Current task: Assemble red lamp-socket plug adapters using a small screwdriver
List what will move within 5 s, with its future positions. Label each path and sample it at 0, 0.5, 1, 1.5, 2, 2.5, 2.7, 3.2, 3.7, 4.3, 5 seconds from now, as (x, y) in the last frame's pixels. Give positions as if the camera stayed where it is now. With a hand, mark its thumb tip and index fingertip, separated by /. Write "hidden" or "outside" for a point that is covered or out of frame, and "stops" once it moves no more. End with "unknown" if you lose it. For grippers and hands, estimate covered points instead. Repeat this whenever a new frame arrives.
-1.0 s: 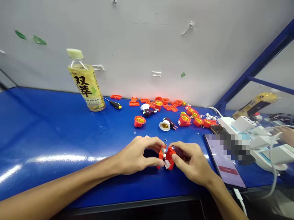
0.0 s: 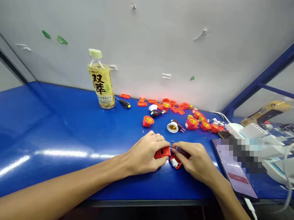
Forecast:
red socket shell half with white wire: (175, 162) (175, 162) (175, 162) (175, 162) (179, 161) (177, 166) (177, 167) (176, 168) (174, 166) stops
screwdriver with clear and red handle: (181, 151) (178, 152) (178, 153) (185, 145) hidden hidden hidden (191, 173) (199, 182) (194, 185) (192, 179)
left hand: (166, 156)/(170, 151) (166, 157)/(170, 153) (165, 156)/(169, 153) (165, 153)/(166, 145) (179, 167)/(174, 159) (176, 169)/(181, 159) (175, 169)/(183, 155) (175, 168)/(185, 157) (172, 165)/(182, 155) (171, 163)/(178, 155) (170, 163)/(175, 159)
right hand: (174, 149)/(170, 152) (176, 151)/(177, 159) (177, 151)/(179, 159) (183, 145)/(176, 144) (187, 154)/(180, 153) (260, 168)/(226, 153) (282, 189)/(238, 190) (240, 178)/(237, 200) (224, 177)/(222, 204) (204, 189)/(193, 171) (198, 186)/(199, 186)

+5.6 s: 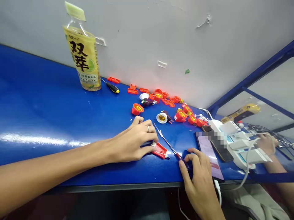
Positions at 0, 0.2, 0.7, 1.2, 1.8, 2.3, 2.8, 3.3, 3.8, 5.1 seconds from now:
screwdriver with clear and red handle: (178, 156) (174, 144) stops
left hand: (157, 147)/(159, 147) (157, 144)/(156, 145) (157, 143)/(154, 143) (155, 143)/(152, 144) (156, 146)/(154, 144) (157, 147)/(154, 144) (158, 143)/(153, 144) (156, 141)/(151, 148) (155, 139)/(148, 147) (159, 153)/(165, 152)

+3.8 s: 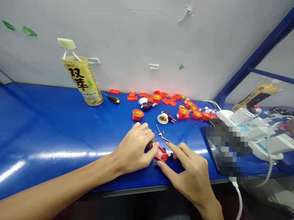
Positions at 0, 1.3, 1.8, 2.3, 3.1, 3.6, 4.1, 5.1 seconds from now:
red socket cover half: hidden (151, 155) (153, 152) (145, 140) stops
left hand: (157, 141)/(151, 149) (161, 154)/(167, 152) (158, 153)/(168, 147) (154, 147)/(163, 138) (154, 147)/(158, 143) (153, 148)/(158, 145) (153, 149)/(156, 146) (155, 150)/(158, 146)
right hand: (162, 159)/(167, 144) (168, 157)/(162, 154) (168, 159)/(163, 155) (164, 158)/(162, 150) stops

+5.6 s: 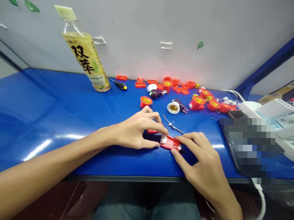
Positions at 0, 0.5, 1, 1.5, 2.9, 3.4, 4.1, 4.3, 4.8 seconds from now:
left hand: (161, 142)/(167, 138) (167, 150)/(174, 147) (168, 147)/(170, 149) (168, 144)/(169, 147) (168, 145)/(170, 150) (168, 146)/(170, 151) (168, 146)/(164, 153) (166, 145)/(168, 152) (173, 148)/(168, 139)
right hand: (175, 148)/(174, 139) (172, 150)/(169, 144) (177, 150)/(172, 145) (176, 151)/(171, 148) (171, 149)/(172, 154) (171, 147)/(174, 155) (167, 147)/(175, 158) (172, 153)/(181, 153) (190, 138)/(184, 133)

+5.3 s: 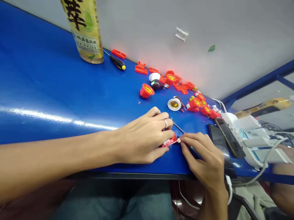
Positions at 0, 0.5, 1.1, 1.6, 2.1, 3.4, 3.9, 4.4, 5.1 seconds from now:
white wire with metal plug pin: hidden hidden hidden (168, 120) (169, 121) (175, 137) (174, 138) (173, 138) (176, 136)
left hand: (170, 145)/(168, 141) (167, 148)/(166, 143) (169, 150)/(166, 144) (165, 134)/(175, 122) (151, 123)/(155, 121) (162, 144)/(157, 139) (163, 145)/(161, 139) (162, 146)/(161, 140) (163, 148)/(164, 139)
right hand: (184, 143)/(181, 143) (182, 143)/(177, 142) (183, 146)/(176, 145) (192, 140)/(188, 133) (177, 121)/(172, 118) (182, 137)/(179, 140) (180, 138)/(177, 141) (179, 138)/(176, 140) (183, 137)/(179, 138)

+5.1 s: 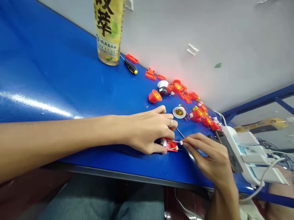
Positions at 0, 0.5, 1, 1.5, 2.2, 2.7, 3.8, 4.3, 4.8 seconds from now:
white wire with metal plug pin: (181, 142) (181, 142) (178, 141) (177, 142) (182, 139) (178, 140) (179, 145) (177, 146) (177, 147)
left hand: (166, 153)/(168, 144) (166, 153)/(167, 143) (166, 153)/(169, 143) (167, 152)/(170, 144) (166, 154)/(175, 138) (165, 152)/(171, 142) (167, 151)/(173, 146) (167, 151)/(176, 150) (167, 151)/(175, 150)
right hand: (186, 144)/(182, 145) (185, 144)/(181, 144) (182, 143)/(178, 143) (182, 142)/(178, 144) (185, 140)/(181, 141) (182, 141)/(178, 142) (186, 148)/(179, 147) (186, 149)/(178, 148) (185, 152)/(179, 152)

